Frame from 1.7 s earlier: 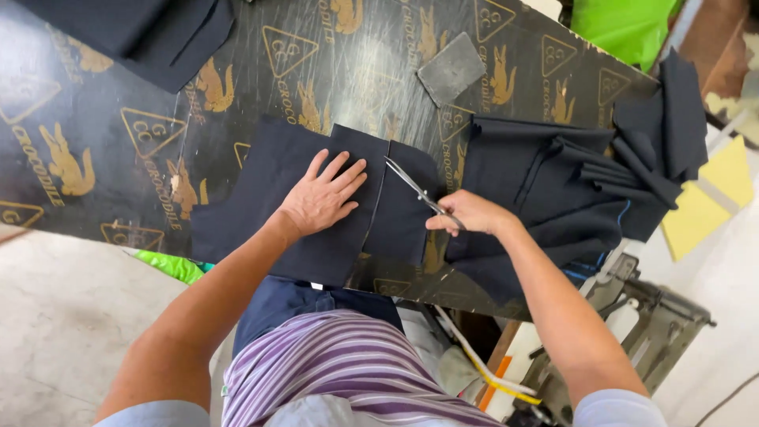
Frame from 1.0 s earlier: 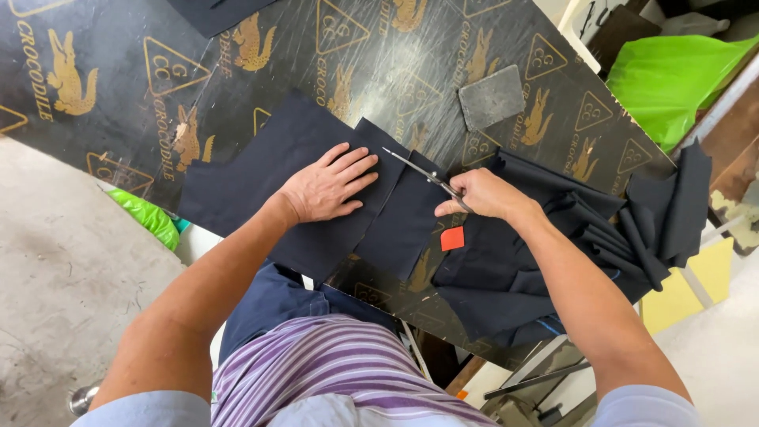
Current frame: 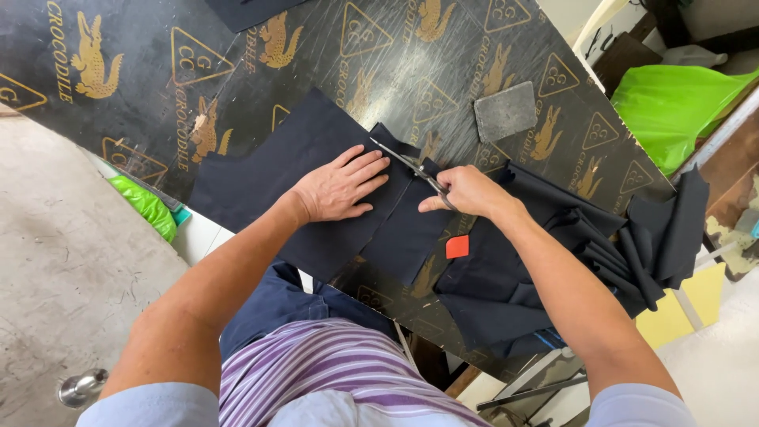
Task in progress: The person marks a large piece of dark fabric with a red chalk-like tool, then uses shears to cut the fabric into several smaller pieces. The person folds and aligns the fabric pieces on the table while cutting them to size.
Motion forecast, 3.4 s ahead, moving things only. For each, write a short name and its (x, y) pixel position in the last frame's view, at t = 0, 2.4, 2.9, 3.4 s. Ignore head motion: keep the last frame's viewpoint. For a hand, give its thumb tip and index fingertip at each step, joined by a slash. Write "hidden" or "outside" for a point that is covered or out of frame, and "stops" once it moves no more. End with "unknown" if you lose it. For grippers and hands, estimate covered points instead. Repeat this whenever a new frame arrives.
metal tailor's shears: (420, 171) hidden hidden (446, 157)
large dark fabric panel: (294, 184) (618, 359) outside (284, 79)
left hand: (373, 208)/(386, 177) (474, 178)/(460, 209) (377, 55)/(373, 40) unknown

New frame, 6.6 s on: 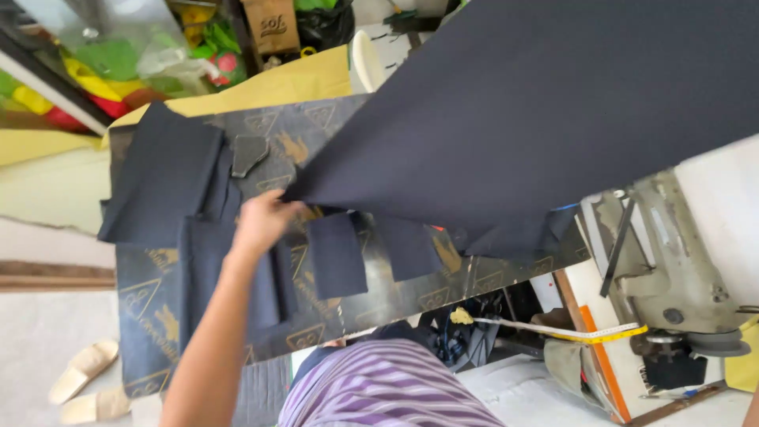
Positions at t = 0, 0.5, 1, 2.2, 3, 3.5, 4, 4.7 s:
metal tailor's shears: (375, 185) (375, 185) (375, 185) (375, 185) (375, 185) (375, 185) (376, 187) (378, 211)
large dark fabric panel: (534, 119) (321, 189) (218, 277) (300, 277) (319, 265) (202, 255) (210, 279) (210, 279)
left hand: (302, 208)/(291, 201) (60, 289)/(115, 271) (225, 314)/(235, 318) (77, 325)/(78, 330) (298, 268)/(287, 272) (180, 273)/(174, 252) (320, 271)/(333, 255) (333, 272)/(335, 250)

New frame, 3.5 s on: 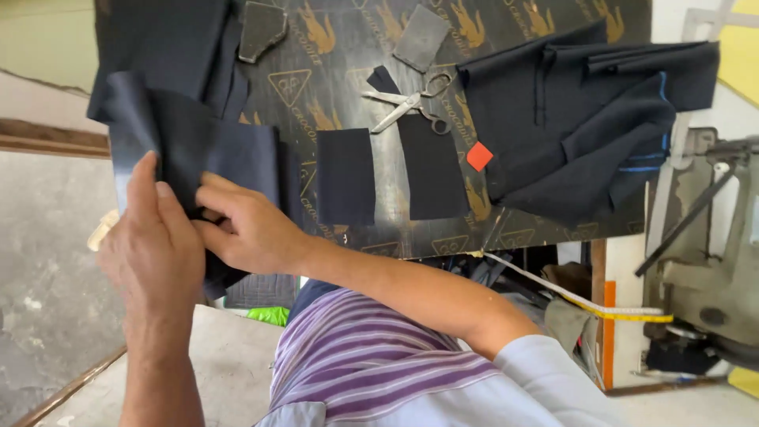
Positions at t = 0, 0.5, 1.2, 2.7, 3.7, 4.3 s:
metal tailor's shears: (413, 102) (411, 100) (407, 133) (379, 266) (370, 232) (373, 218)
large dark fabric panel: (202, 154) (215, 179) stops
small rectangular dark fabric piece: (345, 177) (345, 175) (349, 181) (335, 191) (335, 191) (343, 200)
left hand: (157, 191)/(152, 160) (332, 190)/(348, 175) (345, 195)/(351, 171) (355, 190)/(347, 160) (354, 200)/(348, 168) (355, 215)/(354, 180)
right hand: (191, 223)/(220, 226) (437, 120)/(430, 88) (428, 159)/(421, 159) (366, 284)/(375, 297) (349, 250)/(365, 270) (353, 236)/(369, 255)

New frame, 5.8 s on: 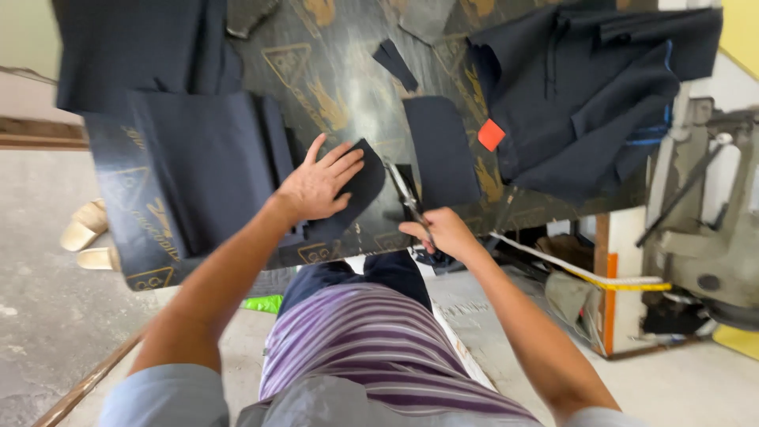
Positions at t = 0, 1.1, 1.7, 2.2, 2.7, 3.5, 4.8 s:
metal tailor's shears: (409, 202) (559, 166) (557, 153) stops
small rectangular dark fabric piece: (353, 187) (222, 144) stops
narrow dark fabric piece: hidden hidden (459, 174) (415, 149) (405, 197) (384, 173) (387, 219)
left hand: (347, 197)/(362, 162) (450, 209)/(447, 192) (440, 167)/(435, 171) (406, 176)/(407, 181) (390, 186)/(396, 162) (359, 162)/(347, 158) (342, 250)/(357, 232)
right hand: (401, 229)/(423, 240) (533, 185)/(544, 201) (477, 200)/(477, 181) (437, 170)/(432, 157) (405, 213)/(411, 209) (429, 184)/(438, 177) (418, 247)/(410, 228)

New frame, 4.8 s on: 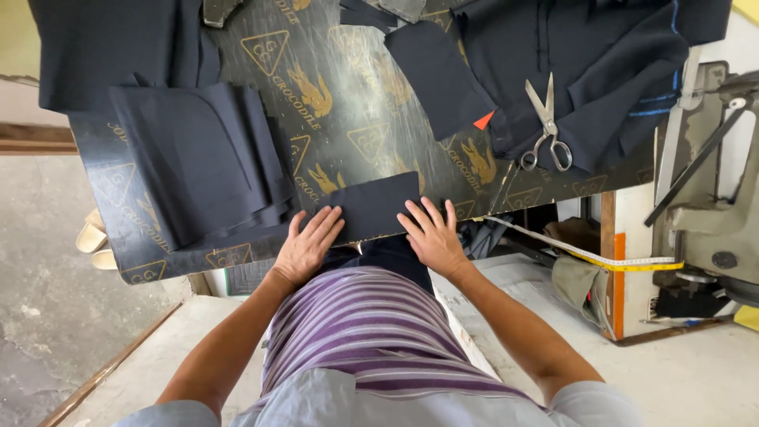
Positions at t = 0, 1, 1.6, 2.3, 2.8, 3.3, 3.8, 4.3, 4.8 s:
metal tailor's shears: (549, 128) (549, 128) (549, 128) (549, 128) (549, 128) (549, 128) (547, 131) (547, 134) (401, 244)
narrow dark fabric piece: (374, 206) (381, 134) (382, 171) (381, 168) (351, 164) (351, 152) (350, 159) stops
left hand: (329, 239)/(342, 221) (335, 133)/(331, 130) (336, 183)/(328, 184) (336, 172)/(323, 173) (336, 118)/(333, 122) (349, 189)/(341, 142) (356, 199)/(333, 135) (358, 205)/(332, 131) (365, 207)/(329, 135)
right hand: (408, 234)/(398, 214) (428, 138)/(428, 138) (424, 186)/(427, 187) (421, 171)/(431, 176) (358, 208)/(353, 195) (360, 212)/(357, 196) (527, 160)/(548, 152) (532, 149)/(533, 155) (394, 269)/(411, 279)

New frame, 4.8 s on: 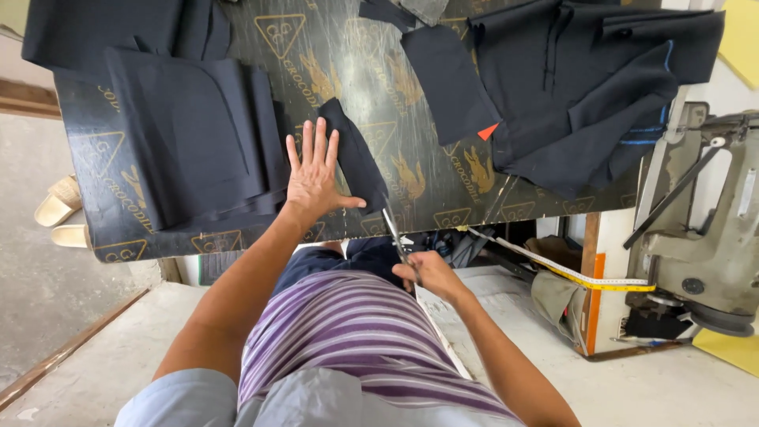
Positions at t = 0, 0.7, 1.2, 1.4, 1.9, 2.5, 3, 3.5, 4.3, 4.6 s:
metal tailor's shears: (400, 247) (392, 235) (382, 219) (386, 224) (382, 217) (365, 194) (364, 184) (355, 171) (357, 152) (383, 157)
narrow dark fabric piece: (355, 158) (353, 158) (350, 157) (352, 157) (350, 158) (351, 157) (349, 156) (348, 157) (347, 160) (341, 179)
left hand: (365, 206)/(335, 131) (364, 207)/(335, 133) (363, 208)/(335, 132) (363, 208)/(334, 133) (363, 208)/(334, 132) (363, 208)/(333, 133) (360, 208)/(333, 132) (353, 209)/(333, 134) (348, 170)/(332, 134) (334, 177)/(337, 146)
right hand: (389, 271)/(405, 283) (381, 266)/(404, 274) (368, 251)/(394, 257) (372, 253)/(399, 263) (370, 249)/(395, 255) (352, 227)/(381, 239) (349, 214)/(378, 225) (347, 202)/(363, 213) (354, 177)/(375, 195) (391, 186)/(415, 184)

